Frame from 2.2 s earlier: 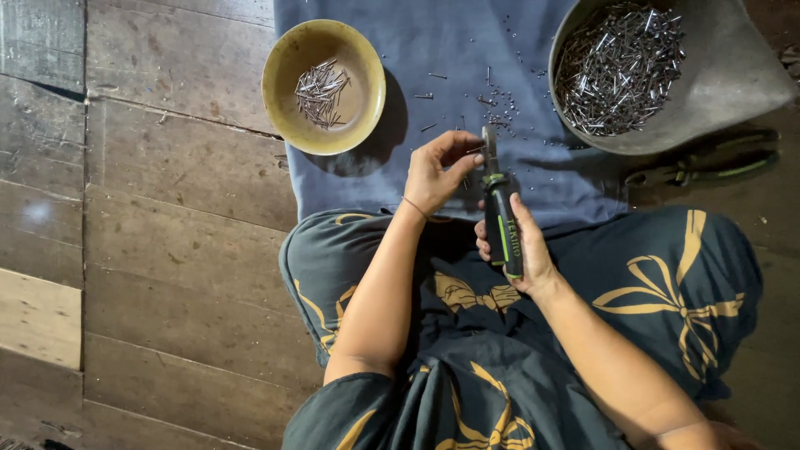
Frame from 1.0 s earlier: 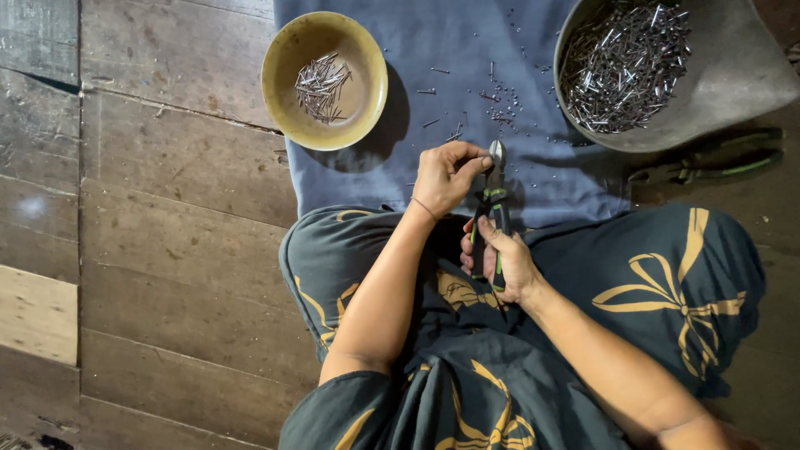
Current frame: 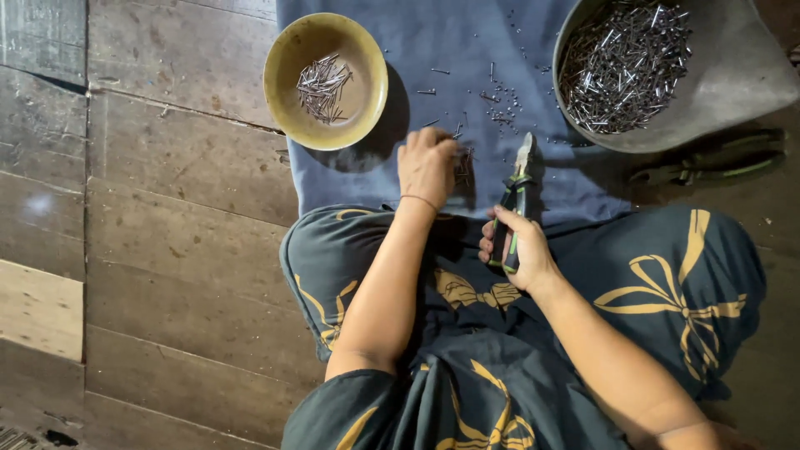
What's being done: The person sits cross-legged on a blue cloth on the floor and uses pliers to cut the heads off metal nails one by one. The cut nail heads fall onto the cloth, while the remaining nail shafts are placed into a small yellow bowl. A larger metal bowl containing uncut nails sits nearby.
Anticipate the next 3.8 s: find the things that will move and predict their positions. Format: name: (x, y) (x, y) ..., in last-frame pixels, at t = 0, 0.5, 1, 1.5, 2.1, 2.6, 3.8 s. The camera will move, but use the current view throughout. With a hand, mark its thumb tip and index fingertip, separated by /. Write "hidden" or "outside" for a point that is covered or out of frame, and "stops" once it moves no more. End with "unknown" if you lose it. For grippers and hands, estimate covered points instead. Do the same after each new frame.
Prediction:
left hand: (454, 155)/(457, 153) (466, 161)/(463, 155) (451, 135)/(452, 107) (446, 128)/(449, 116) (447, 166)/(447, 156) (463, 161)/(460, 156) (486, 154)/(481, 138)
right hand: (496, 208)/(487, 214) (509, 197)/(492, 210) (507, 206)/(502, 199) (512, 203)/(504, 199) (514, 202)/(508, 204) (514, 199)/(508, 197) (521, 194)/(479, 202)

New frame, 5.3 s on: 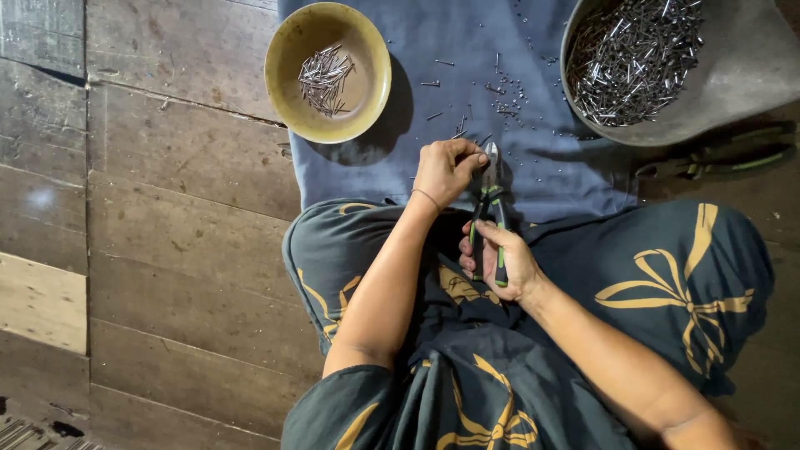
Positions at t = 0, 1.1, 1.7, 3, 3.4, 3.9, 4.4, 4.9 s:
black and green cutting pliers: (489, 212) (498, 197) (495, 201) (504, 198) stops
small metal nail: (485, 154) (484, 139) (491, 148) (492, 143) (480, 146) (474, 127) (481, 134) (488, 140)
left hand: (484, 157)/(483, 156) (486, 144)/(483, 136) (493, 155)/(487, 147) (492, 148)/(491, 147) (488, 150)/(488, 147) (472, 128)/(472, 128) (478, 135)/(478, 134) (498, 152)/(491, 136)
right hand: (479, 221)/(465, 228) (504, 206)/(480, 217) (503, 198)/(467, 208) (515, 200)/(499, 204) (503, 213)/(521, 187) (508, 204)/(502, 188) (505, 207)/(503, 195) (514, 195)/(488, 212)

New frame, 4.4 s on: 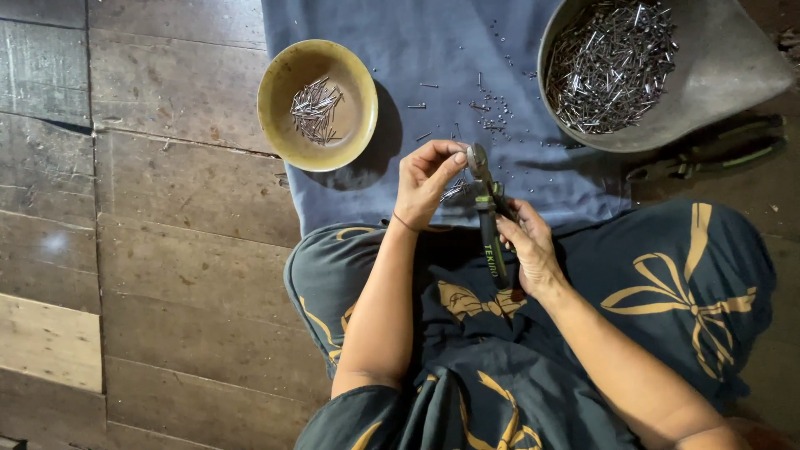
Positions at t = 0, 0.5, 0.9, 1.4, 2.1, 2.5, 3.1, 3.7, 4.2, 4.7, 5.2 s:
small metal nail: (466, 154) (474, 158) (476, 156) (476, 156) (468, 160) (461, 171) (468, 156) (465, 165) (462, 162) stops
left hand: (464, 155)/(463, 154) (485, 169)/(477, 155) (476, 158)/(474, 153) (476, 159)/(473, 155) (471, 163)/(470, 160) (473, 173)/(469, 170) (471, 160)/(467, 155) (469, 169)/(466, 169) (467, 165)/(466, 166) (466, 167)/(465, 168) (459, 161)/(459, 161)
right hand: (498, 222)/(496, 209) (506, 209)/(482, 227) (498, 214)/(482, 229) (505, 203)/(471, 221) (507, 204)/(496, 185) (493, 231)/(509, 195) (504, 207)/(479, 218) (501, 222)/(499, 195) (492, 229)/(504, 195) (492, 225)/(501, 197) (505, 213)/(502, 195)

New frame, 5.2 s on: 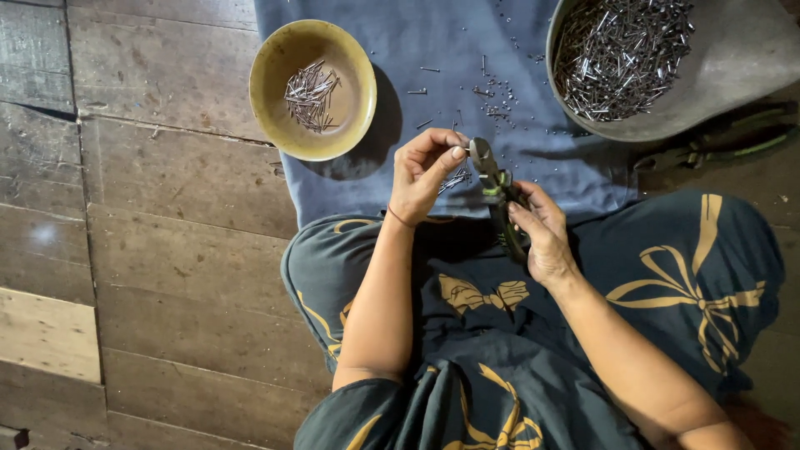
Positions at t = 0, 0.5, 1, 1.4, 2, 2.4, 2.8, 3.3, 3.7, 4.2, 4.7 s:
black and green cutting pliers: (500, 200) (500, 200) (496, 203) (499, 203) (493, 205) (495, 211) (492, 216) (528, 189) (523, 189) stops
small metal nail: (465, 149) (465, 148) (465, 146) (473, 149) (481, 151) (486, 154) (481, 155) hidden hidden hidden hidden
small metal nail: hidden hidden hidden hidden hidden hidden hidden hidden hidden (452, 140) (448, 106)
left hand: (463, 150)/(462, 150) (464, 151)/(464, 151) (461, 146)/(461, 147) (471, 155)/(470, 153) (481, 153)/(477, 150) (481, 157)/(482, 157) (480, 158)/(482, 159) (385, 120)/(379, 114) (465, 169)/(467, 172) (464, 148)/(458, 132) (441, 143)/(438, 134)
right hand: (509, 205)/(506, 185) (507, 208)/(507, 186) (501, 216)/(503, 187) (505, 207)/(497, 193) (515, 198)/(467, 198) (479, 216)/(466, 233) (469, 230)/(468, 240) (545, 185)/(507, 199) (537, 188)/(504, 199) (530, 204)/(512, 197) (526, 200)/(519, 195)

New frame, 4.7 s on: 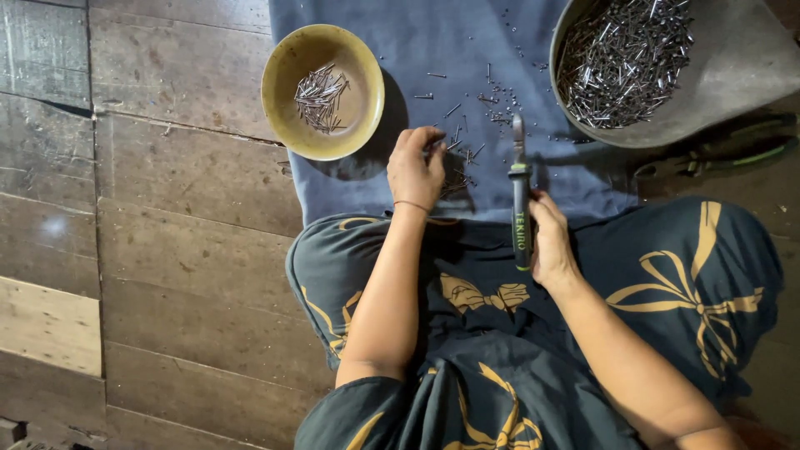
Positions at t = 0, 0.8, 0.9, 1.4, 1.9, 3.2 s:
black and green cutting pliers: (520, 193) (526, 189) (524, 190) (519, 192) (494, 207) (495, 206)
small metal nail: hidden hidden hidden hidden (459, 151) (479, 154)
left hand: (444, 146)/(440, 137) (460, 175)/(458, 176) (457, 174)/(458, 175) (462, 161)/(463, 155) (465, 155)/(464, 149) (479, 157)/(477, 154)
right hand: (525, 202)/(519, 197) (532, 198)/(526, 196) (528, 198)/(524, 196) (525, 199)/(520, 198) (499, 216)/(506, 201) (530, 195)/(467, 205)

